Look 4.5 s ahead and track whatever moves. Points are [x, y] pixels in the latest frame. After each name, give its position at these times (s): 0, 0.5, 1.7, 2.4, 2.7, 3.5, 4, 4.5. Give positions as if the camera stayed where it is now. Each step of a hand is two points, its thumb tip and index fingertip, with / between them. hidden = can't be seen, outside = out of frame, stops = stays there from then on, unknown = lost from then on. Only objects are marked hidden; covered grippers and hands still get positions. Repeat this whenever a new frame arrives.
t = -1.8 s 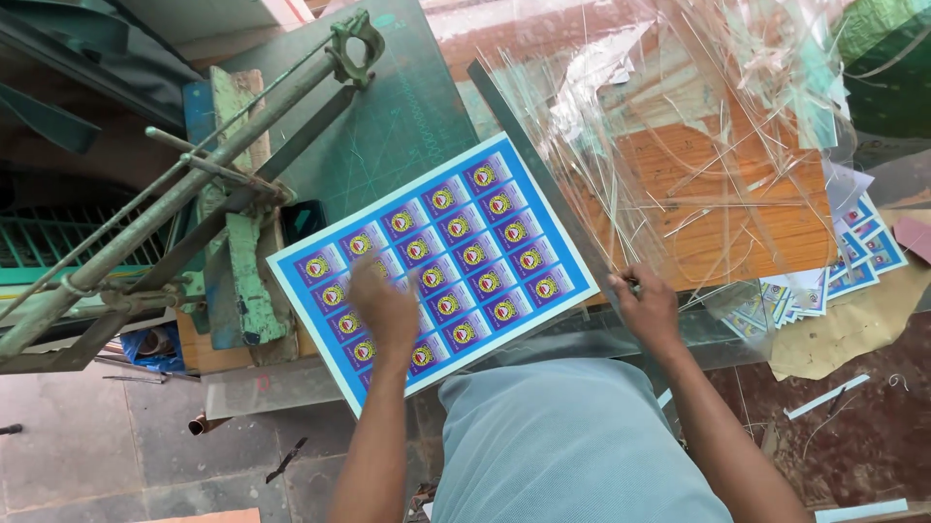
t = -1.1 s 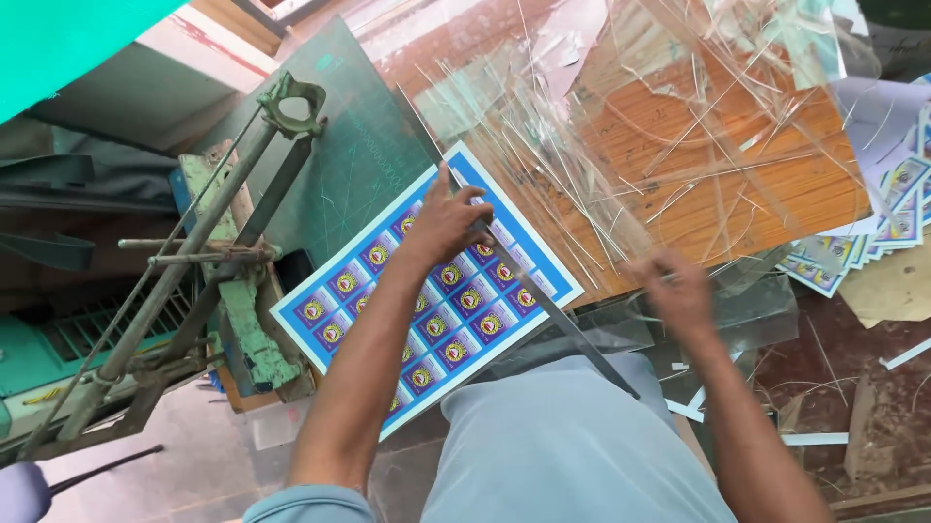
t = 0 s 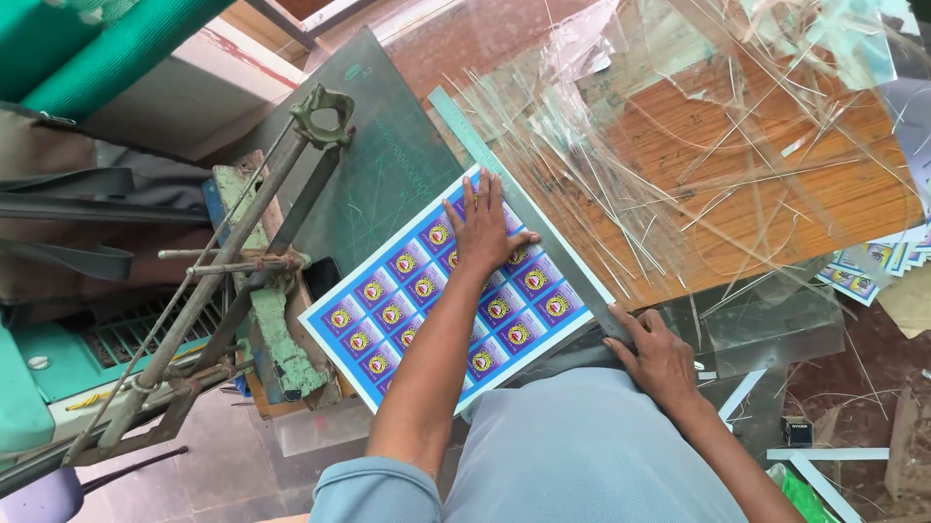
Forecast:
long steel ruler: [534, 224] [531, 224] [530, 222] [528, 221] [527, 223] [517, 214] stops
small white cutter knife: hidden hidden hidden hidden hidden [623, 357] [519, 183] hidden
right hand: [609, 343]/[613, 306] [615, 340]/[615, 310] [618, 339]/[617, 311] [614, 340]/[613, 310] [614, 340]/[612, 310] [619, 337]/[599, 334] [520, 192]/[516, 168] [500, 182]/[490, 157]

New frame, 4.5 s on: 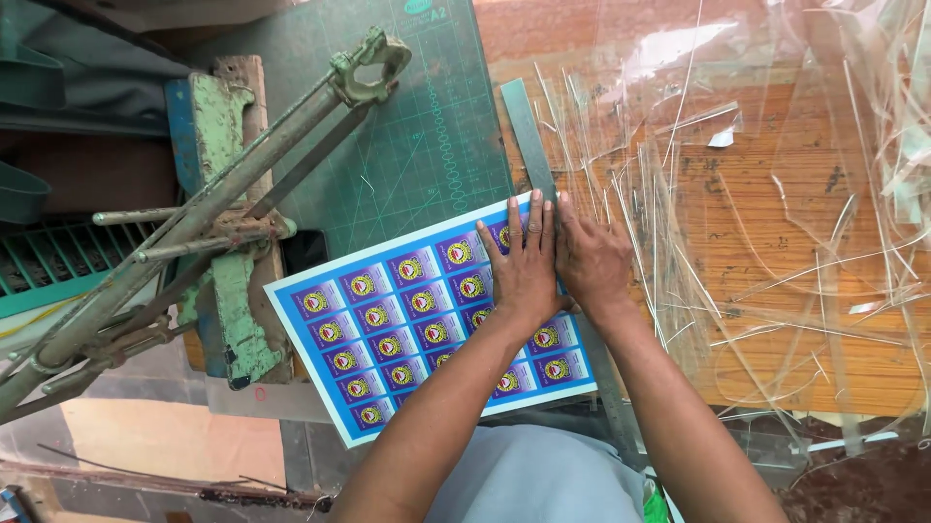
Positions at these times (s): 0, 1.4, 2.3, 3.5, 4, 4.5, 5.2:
blue printed card sheet: [433, 315] [433, 315] [317, 377] [519, 262] [528, 249] [492, 270] [488, 264]
long steel ruler: [570, 276] [570, 307] [654, 306] [855, 254] [851, 185] [929, 216] [715, 247]
small white cutter knife: hidden [641, 435] [694, 450] [770, 437] [773, 408] [786, 428] [706, 411]
left hand: [576, 308]/[546, 203] [549, 311]/[514, 235] outside [508, 119]/[484, 54] [446, 280]/[390, 265] [347, 281]/[348, 264] [431, 198]/[438, 147]
right hand: [562, 228]/[562, 196] [637, 446]/[650, 428] [682, 452]/[697, 459] [758, 432]/[770, 429] [754, 403]/[767, 405] [769, 420]/[784, 418] [694, 412]/[707, 405]

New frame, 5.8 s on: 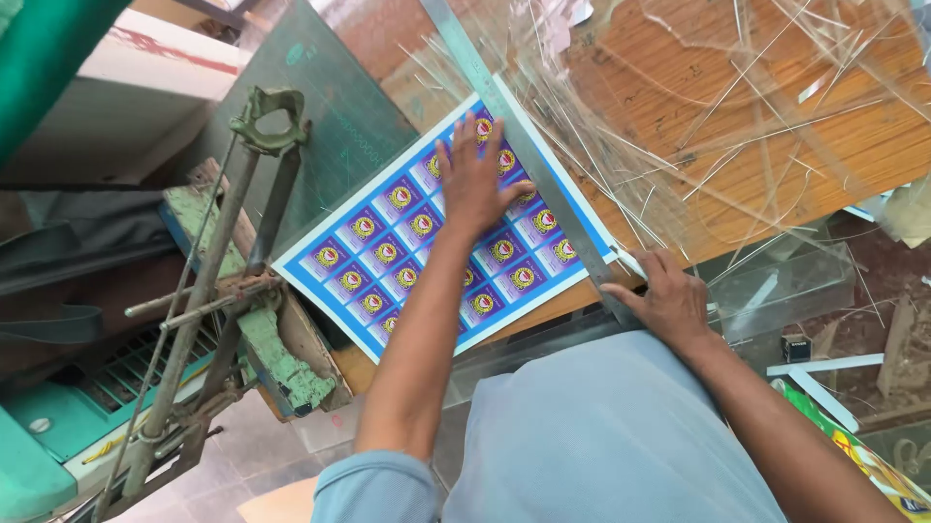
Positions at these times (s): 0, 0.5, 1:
left hand: [527, 185]/[492, 119] [557, 188]/[498, 108] [558, 193]/[498, 108]

